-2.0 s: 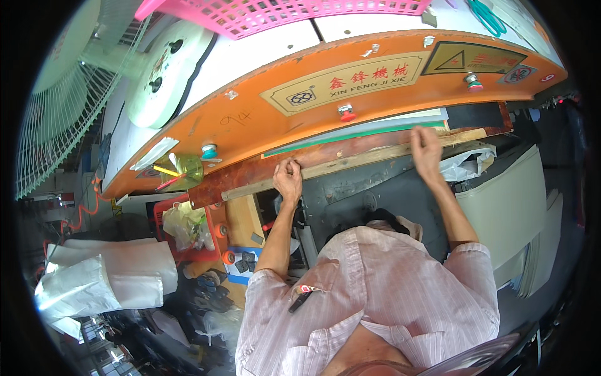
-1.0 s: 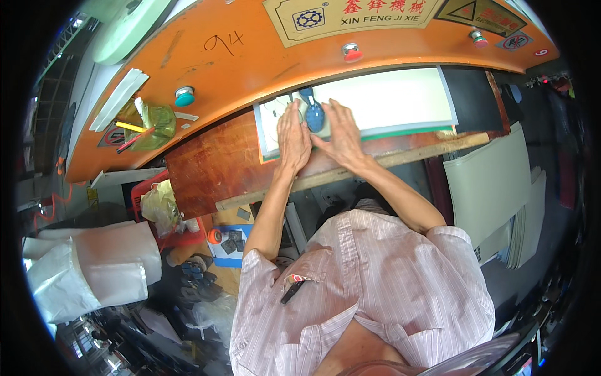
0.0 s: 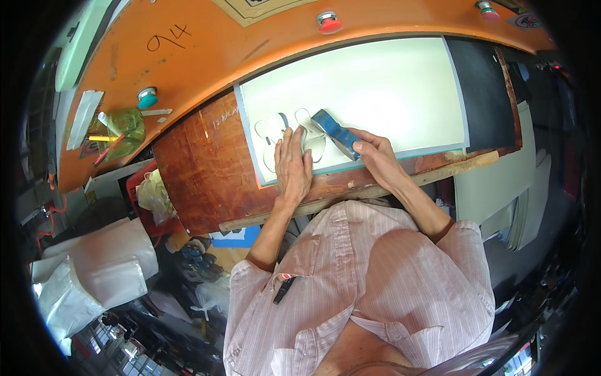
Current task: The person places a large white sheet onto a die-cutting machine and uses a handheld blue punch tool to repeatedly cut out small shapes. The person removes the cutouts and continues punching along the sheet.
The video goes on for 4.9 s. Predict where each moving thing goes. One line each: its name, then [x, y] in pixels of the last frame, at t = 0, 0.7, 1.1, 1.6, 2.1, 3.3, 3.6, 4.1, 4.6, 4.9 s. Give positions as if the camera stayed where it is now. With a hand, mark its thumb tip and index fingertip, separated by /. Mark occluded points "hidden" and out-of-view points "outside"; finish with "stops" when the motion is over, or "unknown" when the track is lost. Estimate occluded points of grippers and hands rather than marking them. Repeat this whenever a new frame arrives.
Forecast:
blue sole-shaped cutting die: [336, 133] [479, 162] [408, 126] [334, 127] [332, 119] hidden hidden [333, 87] [346, 134] [412, 110]
wooden sliding tray with black mat: [333, 127] [333, 127] [333, 127] [333, 127] [338, 123] [350, 85] [344, 81] [349, 123] stops
large white sheet stack: [352, 102] [352, 102] [352, 102] [352, 102] [354, 105] [359, 61] [356, 60] [364, 103] stops
left hand: [307, 151]/[299, 129] [300, 151]/[294, 130] [303, 152]/[295, 129] [307, 152]/[299, 131] [302, 177]/[300, 167] [282, 97]/[280, 96] [286, 97]/[285, 94] [313, 115]/[302, 93] [330, 144]/[321, 118] [331, 151]/[320, 125]
right hand: [353, 141]/[344, 131] [490, 176]/[480, 160] [399, 150]/[418, 126] [331, 152]/[344, 123] [326, 144]/[342, 114] [398, 91]/[402, 81] [382, 96]/[386, 83] [363, 128]/[375, 102] [345, 161]/[353, 125] [419, 133]/[418, 109]

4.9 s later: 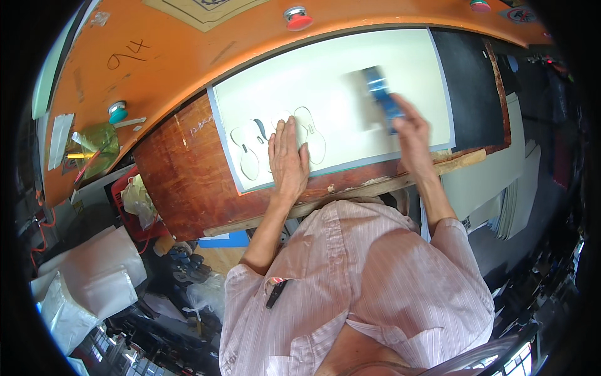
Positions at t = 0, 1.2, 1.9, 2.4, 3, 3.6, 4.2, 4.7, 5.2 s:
blue sole-shaped cutting die: [383, 98] [367, 126] [425, 114] [403, 103] [367, 106] [333, 120] [336, 117] [328, 77] [328, 77]
wooden sliding tray with black mat: [321, 127] [321, 127] [321, 127] [321, 127] [321, 127] [325, 123] [325, 123] [323, 103] [331, 89]
large white sheet stack: [331, 102] [331, 102] [331, 102] [331, 102] [331, 102] [331, 102] [331, 102] [330, 85] [334, 63]
left hand: [303, 145]/[290, 120] [363, 109]/[378, 102] [440, 98]/[438, 115] [412, 78]/[426, 95] [361, 92]/[377, 89] [304, 189]/[303, 185] [307, 186]/[306, 181] [291, 140]/[290, 135] [278, 103]/[277, 101]
right hand: [391, 122]/[392, 96] [380, 148]/[387, 123] [438, 128]/[448, 127] [459, 131]/[464, 138] [375, 139]/[390, 101] [329, 145]/[341, 113] [333, 144]/[345, 111] [446, 64]/[442, 63] [491, 44]/[486, 46]

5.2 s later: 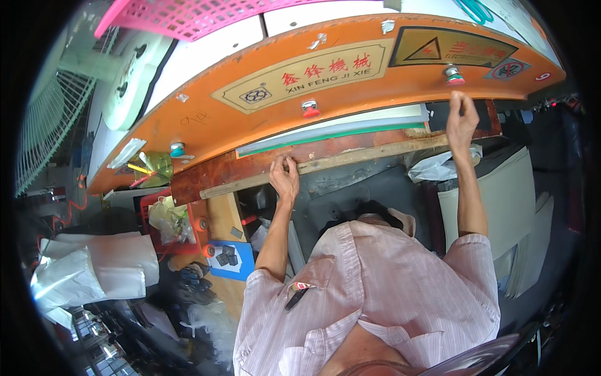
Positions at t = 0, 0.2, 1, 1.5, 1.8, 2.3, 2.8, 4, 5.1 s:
blue sole-shaped cutting die: [326, 139] [326, 139] [326, 139] [336, 178] [352, 178] [351, 176] [352, 153] hidden [366, 186]
wooden sliding tray with black mat: [333, 147] [337, 143] [338, 165] [338, 178] [338, 178] [338, 178] [338, 170] [350, 157] [343, 184]
large white sheet stack: [333, 126] [338, 125] [341, 144] [341, 164] [341, 164] [341, 164] [342, 159] [347, 135] [343, 169]
left hand: [289, 157]/[288, 155] [288, 155]/[286, 153] [304, 179]/[296, 166] [324, 189]/[319, 168] [329, 198]/[319, 176] [317, 210]/[315, 198] [315, 200]/[316, 195] [310, 162]/[310, 159] [344, 202]/[336, 179]
right hand: [453, 96]/[450, 98] [402, 130]/[403, 129] [370, 178]/[375, 167] [335, 201]/[341, 173] [356, 195]/[362, 171] [349, 200]/[358, 172] [398, 153]/[402, 145] [387, 170]/[390, 159] [367, 206]/[372, 178]

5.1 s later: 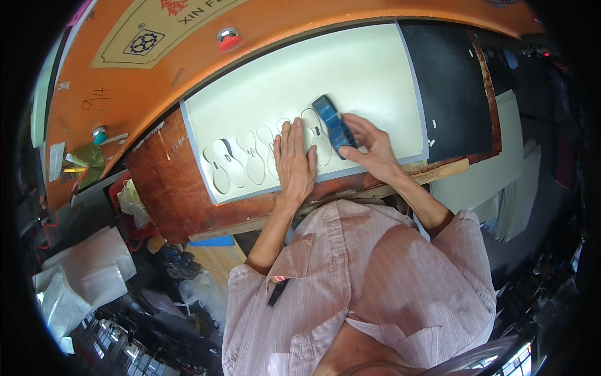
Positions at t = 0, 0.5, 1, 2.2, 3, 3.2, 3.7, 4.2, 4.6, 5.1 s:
blue sole-shaped cutting die: [334, 126] [337, 124] [337, 95] hidden [350, 139] [353, 141] [378, 136] [398, 136] [406, 130] [403, 121]
wooden sliding tray with black mat: [308, 127] [308, 127] [307, 115] [308, 84] [319, 122] stops
large white sheet stack: [305, 108] [305, 108] [305, 99] [302, 61] [311, 113] stops
left hand: [311, 148]/[296, 121] [299, 150]/[291, 130] [289, 157]/[290, 150] [278, 98]/[277, 97] [334, 141]/[326, 115] [329, 155]/[320, 128] [357, 134]/[363, 127] [399, 125]/[404, 138] [412, 122]/[411, 138] [409, 110]/[417, 120]
right hand: [339, 152]/[343, 115] [336, 151]/[344, 116] [365, 107]/[375, 89] [361, 103]/[362, 90] [349, 164]/[358, 129] [359, 164]/[361, 133] [378, 169]/[394, 133] [403, 153]/[413, 132] [417, 148]/[427, 136] [432, 147]/[442, 131]

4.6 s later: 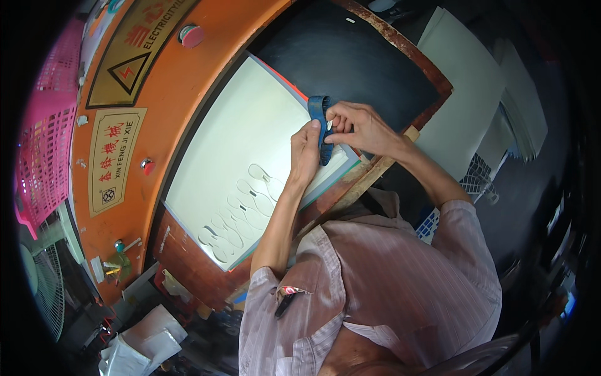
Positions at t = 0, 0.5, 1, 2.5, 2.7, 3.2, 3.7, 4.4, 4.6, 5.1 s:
blue sole-shaped cutting die: [320, 128] [316, 121] [298, 156] [256, 115] [256, 115] [256, 115] [256, 115] [315, 179] [318, 169] [321, 165]
wooden sliding tray with black mat: [282, 155] [282, 155] [282, 155] [274, 156] [264, 149] [258, 142] [267, 155] [286, 177] stops
large white sheet stack: [252, 160] [252, 160] [252, 160] [253, 156] [236, 143] [233, 143] [241, 149] [264, 175] stops
left hand: [314, 119]/[330, 131] [305, 111]/[327, 110] [266, 188]/[258, 182] [258, 205]/[256, 201] [238, 191]/[236, 187] [231, 183]/[232, 181] [251, 197]/[249, 194] [308, 192]/[289, 174] [309, 192]/[288, 174] [296, 201]/[282, 187]
right hand: [330, 139]/[332, 121] [351, 127]/[351, 104] [310, 178]/[303, 144] [332, 110]/[337, 109] [287, 63]/[294, 61] [305, 148]/[301, 132] [312, 166]/[310, 152] [323, 204]/[319, 173] [330, 188]/[326, 158] [329, 186]/[326, 157]

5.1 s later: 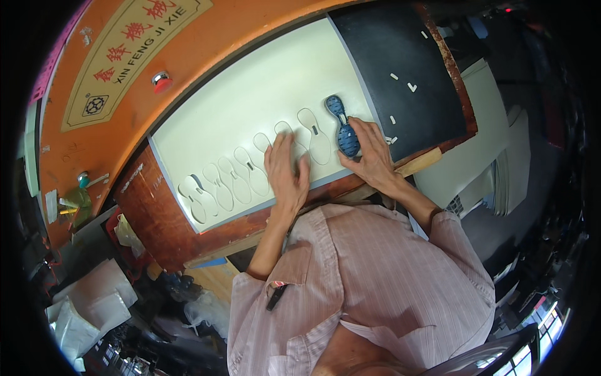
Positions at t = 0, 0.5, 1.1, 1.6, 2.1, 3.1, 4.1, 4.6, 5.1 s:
blue sole-shaped cutting die: [343, 125] [341, 106] [343, 76] [343, 76] [343, 76] [394, 168] [394, 202] [400, 192] [397, 184]
wooden sliding tray with black mat: [286, 132] [286, 125] [287, 101] [285, 96] [295, 127] [317, 165] stops
large white sheet stack: [263, 122] [264, 119] [256, 89] [263, 92] [269, 123] [301, 168] stops
left hand: [300, 159]/[289, 138] [277, 189]/[276, 183] [254, 135]/[253, 130] [250, 125]/[250, 120] [274, 168]/[270, 162] [350, 189]/[343, 163] [387, 188]/[393, 190] [398, 181]/[401, 189] [396, 175]/[403, 183]
right hand: [342, 151]/[351, 118] [341, 133]/[354, 101] [421, 50]/[421, 50] [344, 121]/[349, 100] [350, 159]/[354, 144] [393, 183]/[390, 159] [400, 208]/[407, 195] [407, 200]/[413, 190] [419, 196]/[434, 174]

